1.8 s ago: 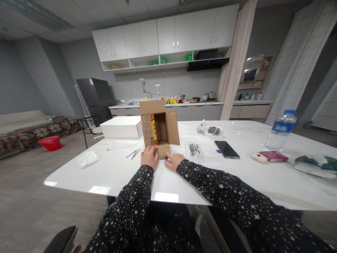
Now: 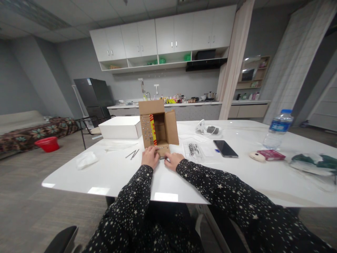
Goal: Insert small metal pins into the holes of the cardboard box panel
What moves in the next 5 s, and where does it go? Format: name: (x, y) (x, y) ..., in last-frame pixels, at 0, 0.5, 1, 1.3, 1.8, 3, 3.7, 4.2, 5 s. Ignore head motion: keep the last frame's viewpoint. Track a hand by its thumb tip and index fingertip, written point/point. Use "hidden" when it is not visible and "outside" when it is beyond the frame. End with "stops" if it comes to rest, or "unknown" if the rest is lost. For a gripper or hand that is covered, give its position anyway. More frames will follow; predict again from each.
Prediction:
left hand: (157, 153)/(158, 149) (156, 153)/(159, 149) (156, 151)/(159, 147) (157, 149)/(160, 146) (155, 149)/(157, 147) (154, 148)/(155, 146) (160, 152)/(163, 151) (160, 153)/(162, 152) (161, 155)/(163, 154)

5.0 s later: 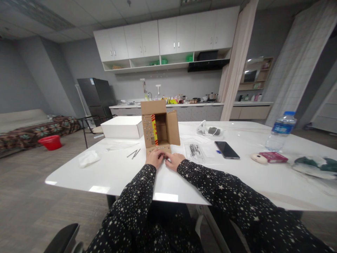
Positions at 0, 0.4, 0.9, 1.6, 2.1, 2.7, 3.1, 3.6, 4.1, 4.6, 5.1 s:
left hand: (162, 155)/(165, 155) (163, 156)/(165, 155) (163, 156)/(165, 156) (162, 155)/(163, 154) (160, 154)/(162, 151) (161, 155)/(162, 150) (160, 154)/(162, 149) stops

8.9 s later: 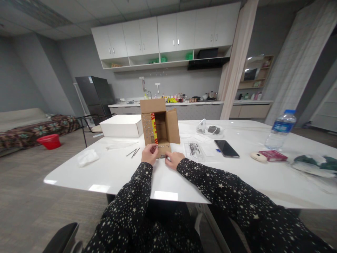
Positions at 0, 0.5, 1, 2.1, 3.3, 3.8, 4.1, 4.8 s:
left hand: (158, 148)/(158, 146) (160, 148)/(159, 147) (163, 151)/(162, 150) (164, 155)/(165, 154) (161, 155)/(164, 153) stops

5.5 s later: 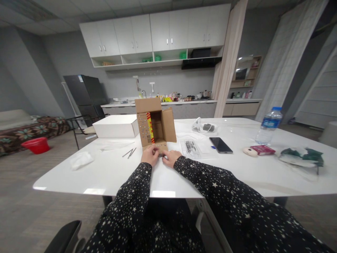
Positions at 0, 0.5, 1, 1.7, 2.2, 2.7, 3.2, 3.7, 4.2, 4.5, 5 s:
left hand: (157, 151)/(159, 150) (155, 149)/(156, 146) (158, 145)/(159, 141) (157, 148)/(158, 144) stops

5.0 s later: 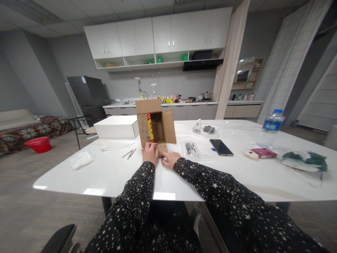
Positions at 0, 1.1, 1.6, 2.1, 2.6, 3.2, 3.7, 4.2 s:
left hand: (156, 149)/(157, 145) (155, 146)/(155, 145) (155, 146)/(156, 145) (158, 151)/(160, 149) stops

